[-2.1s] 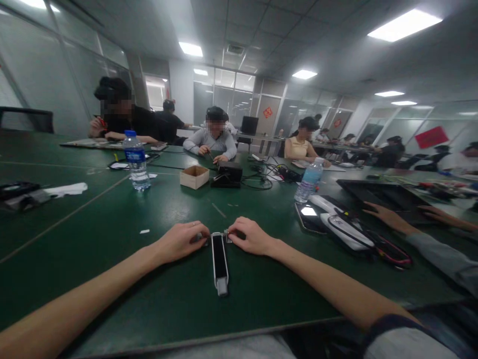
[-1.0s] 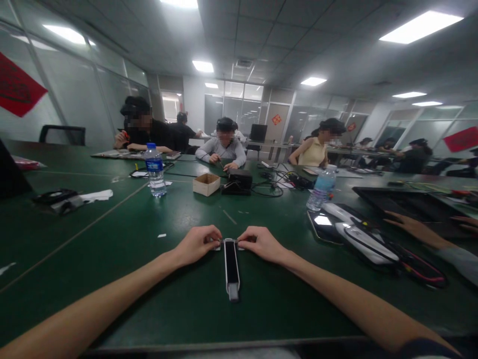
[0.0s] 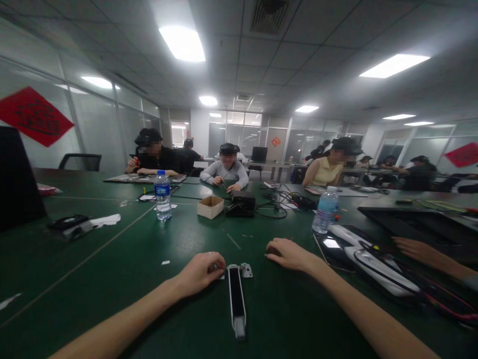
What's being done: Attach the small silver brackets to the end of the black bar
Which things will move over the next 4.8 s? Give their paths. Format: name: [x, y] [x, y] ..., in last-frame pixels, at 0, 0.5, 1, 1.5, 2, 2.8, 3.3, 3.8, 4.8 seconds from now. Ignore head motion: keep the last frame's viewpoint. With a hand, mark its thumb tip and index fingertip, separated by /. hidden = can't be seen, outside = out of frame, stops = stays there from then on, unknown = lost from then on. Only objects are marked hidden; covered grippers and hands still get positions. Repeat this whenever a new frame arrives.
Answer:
right hand: [268, 256]/[266, 253] [256, 260]/[253, 260] [247, 271]/[245, 268] [247, 269]/[244, 268] stops

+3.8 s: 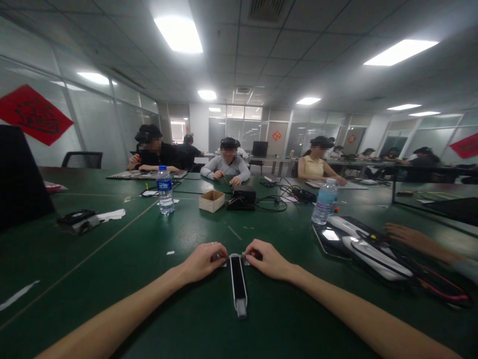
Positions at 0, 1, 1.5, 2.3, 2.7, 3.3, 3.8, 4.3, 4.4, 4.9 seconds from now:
left hand: [224, 261]/[227, 259] [224, 261]/[227, 260] [224, 261]/[227, 259] [224, 261]/[227, 259] [224, 261]/[226, 259] [223, 260]/[226, 258] [221, 254]/[225, 252] [231, 270]/[235, 263] [231, 268]/[235, 263] [222, 261]/[226, 258]
right hand: [247, 258]/[246, 258] [247, 256]/[246, 258] [247, 258]/[246, 256] [247, 258]/[246, 256] [247, 258]/[246, 257] [261, 245]/[258, 243] [268, 248]/[265, 249] [239, 268]/[236, 265] [239, 267]/[235, 264] [245, 256]/[242, 253]

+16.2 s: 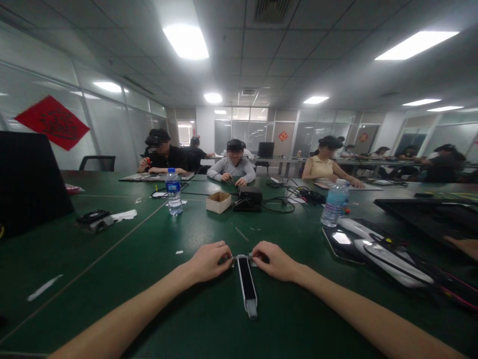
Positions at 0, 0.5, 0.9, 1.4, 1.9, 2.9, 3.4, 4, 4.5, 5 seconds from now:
black bar with silver brackets: [246, 282] [246, 282] [246, 282] [246, 282] [247, 285] [305, 227] [305, 225] stops
left hand: [230, 262]/[230, 260] [230, 262]/[229, 260] [230, 263]/[230, 261] [230, 260]/[229, 259] [225, 250]/[224, 250] [227, 261]/[227, 259] stops
right hand: [255, 260]/[253, 260] [255, 261]/[253, 260] [255, 261]/[253, 260] [249, 265]/[245, 259] [230, 276]/[233, 251] [297, 220]/[304, 214] [294, 218]/[297, 211] stops

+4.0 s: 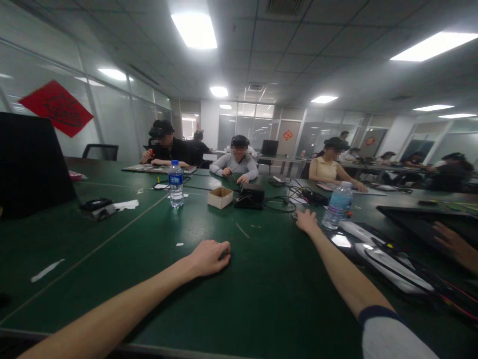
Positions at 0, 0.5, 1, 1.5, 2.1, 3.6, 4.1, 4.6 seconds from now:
right hand: [298, 220]/[296, 215] [297, 219]/[297, 213] [297, 218]/[297, 212] [298, 218]/[297, 212] [297, 217]/[296, 215] [298, 216]/[310, 216] [297, 216]/[314, 214] [296, 215]/[312, 212]

